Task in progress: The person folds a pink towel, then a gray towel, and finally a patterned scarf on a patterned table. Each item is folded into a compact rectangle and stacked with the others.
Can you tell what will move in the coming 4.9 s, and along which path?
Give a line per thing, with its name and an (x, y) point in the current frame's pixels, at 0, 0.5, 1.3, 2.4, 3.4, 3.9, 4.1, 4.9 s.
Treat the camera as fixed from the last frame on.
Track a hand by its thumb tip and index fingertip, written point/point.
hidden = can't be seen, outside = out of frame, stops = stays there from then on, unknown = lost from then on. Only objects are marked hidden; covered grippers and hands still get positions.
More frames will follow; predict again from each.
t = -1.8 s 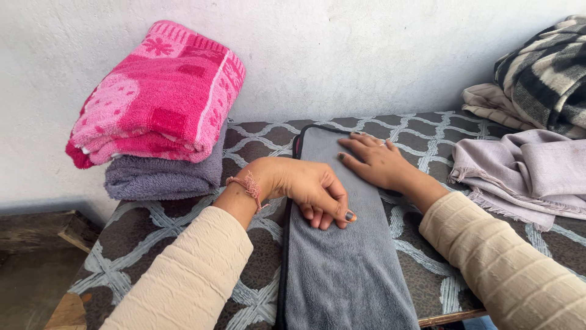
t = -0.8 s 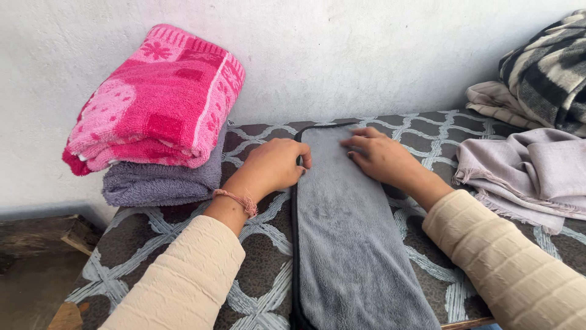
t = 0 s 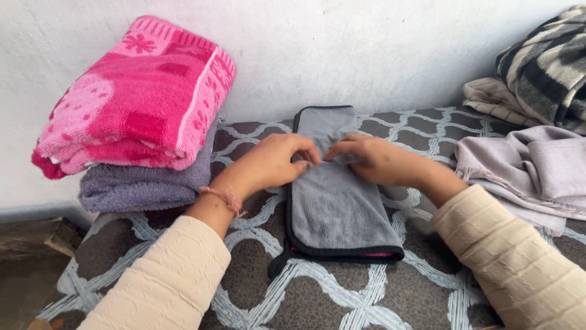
gray towel with black trim: (337, 183) (334, 178) (326, 146) (335, 155) (335, 144) (331, 138) (331, 150) (334, 137)
left hand: (305, 168)/(315, 160) (294, 217)/(314, 203) (310, 207)/(315, 184) (324, 153)/(320, 139) (305, 146)/(296, 126) (340, 177)/(328, 145) (315, 198)/(317, 144) (308, 141)/(301, 135)
right hand: (356, 161)/(327, 153) (370, 199)/(350, 187) (342, 190)/(333, 179) (351, 147)/(346, 138) (356, 146)/(358, 131) (345, 172)/(332, 149) (363, 162)/(350, 140) (367, 149)/(361, 142)

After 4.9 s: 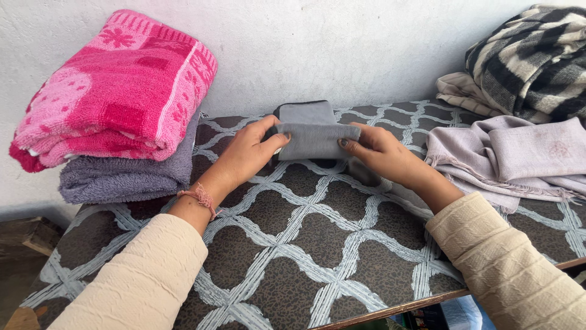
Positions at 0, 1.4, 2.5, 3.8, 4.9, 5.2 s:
gray towel with black trim: (311, 136) (321, 150) (321, 149) (304, 114) (177, 208) (148, 235)
left hand: (285, 141)/(279, 135) (286, 173)/(294, 140) (295, 147)/(273, 112) (282, 136)/(263, 125) (171, 183)/(189, 156) (154, 205)/(172, 182)
right hand: (343, 147)/(338, 140) (369, 169)/(336, 142) (347, 137)/(358, 149) (342, 128)/(331, 126) (226, 189)/(213, 165) (187, 219)/(194, 182)

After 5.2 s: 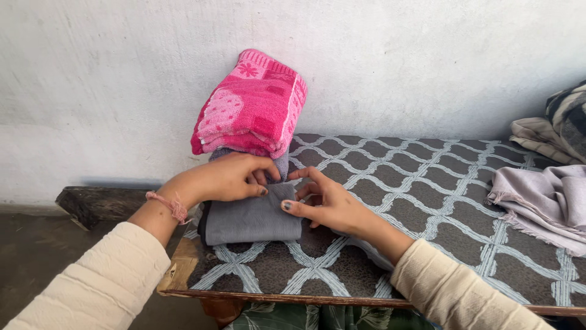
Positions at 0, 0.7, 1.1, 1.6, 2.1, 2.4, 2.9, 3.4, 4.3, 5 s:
gray towel with black trim: (252, 216) (263, 210) (253, 209) (272, 203) (272, 203) hidden hidden hidden hidden hidden
left hand: (262, 194)/(275, 179) (254, 219)/(253, 194) (242, 208)/(238, 192) (267, 211)/(270, 188) (466, 201)/(479, 168) outside outside outside outside outside
right hand: (288, 208)/(291, 182) (286, 220)/(277, 193) (271, 232)/(268, 196) (291, 221)/(294, 189) (483, 202)/(489, 174) outside outside outside outside outside

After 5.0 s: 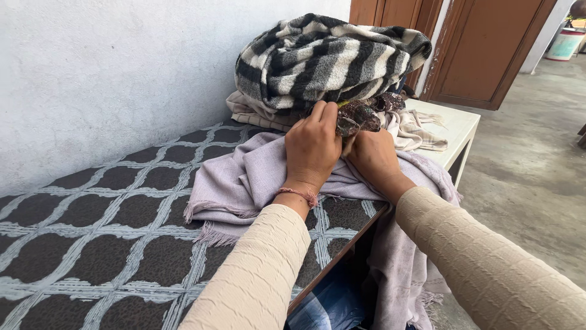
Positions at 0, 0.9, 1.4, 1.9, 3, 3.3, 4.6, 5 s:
brown patterned scarf: (359, 117) (364, 149) (338, 143) (328, 128) (341, 131) (337, 151) (303, 116) (318, 134)
left hand: (336, 129)/(333, 117) (359, 136)/(366, 126) (330, 157)/(340, 109) (327, 122)/(321, 104) (333, 133)/(310, 96) (331, 156)/(340, 111) (290, 126)/(302, 118) (321, 147)/(307, 109)
right hand: (348, 140)/(353, 143) (341, 130)/(344, 117) (351, 133)/(349, 112) (337, 131)/(346, 105) (346, 114)/(355, 102) (334, 126)/(350, 108) (352, 124)/(356, 107) (321, 144)/(330, 114)

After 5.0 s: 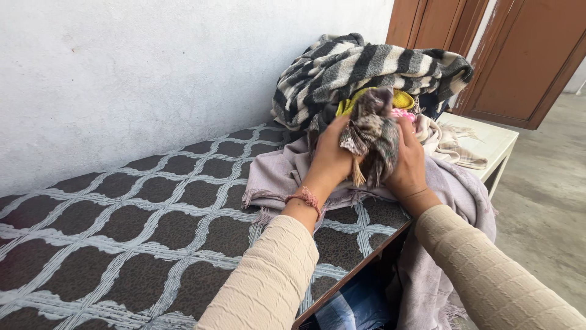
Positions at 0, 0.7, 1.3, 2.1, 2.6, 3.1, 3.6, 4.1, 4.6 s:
brown patterned scarf: (372, 138) (313, 117) (321, 143) (275, 145) (194, 153) (163, 172) (145, 177) (142, 175) (86, 192)
left hand: (369, 150)/(359, 115) (280, 93)/(309, 91) (294, 122)/(317, 120) (236, 97)/(265, 95) (177, 136)/(151, 132) (64, 169)/(65, 142) (66, 210)/(51, 158) (70, 194)/(67, 168) (143, 211)/(142, 183)
right hand: (370, 148)/(382, 121) (376, 116)/(387, 102) (376, 129)/(376, 103) (328, 115)/(324, 89) (361, 120)/(357, 108) (212, 156)/(216, 139) (190, 171)/(173, 162) (185, 191)/(181, 186) (169, 151)/(152, 169)

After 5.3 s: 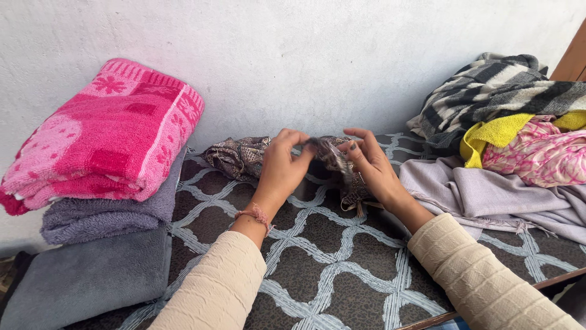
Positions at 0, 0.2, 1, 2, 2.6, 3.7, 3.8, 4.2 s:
brown patterned scarf: (316, 154) (305, 155) (282, 158) (293, 151) (274, 159) (336, 175) (338, 177) (320, 169)
left hand: (314, 145)/(308, 147) (288, 134)/(287, 137) (346, 182)/(332, 161) (285, 131)/(284, 126) (319, 159)/(316, 150) (326, 208)/(327, 198) (326, 199)/(329, 190) (331, 205)/(334, 180)
right hand: (347, 150)/(344, 135) (324, 191)/(330, 146) (347, 172)/(347, 142) (357, 154)/(354, 147) (341, 158)/(337, 163) (395, 140)/(402, 139) (385, 145)/(389, 141) (364, 159)/(363, 145)

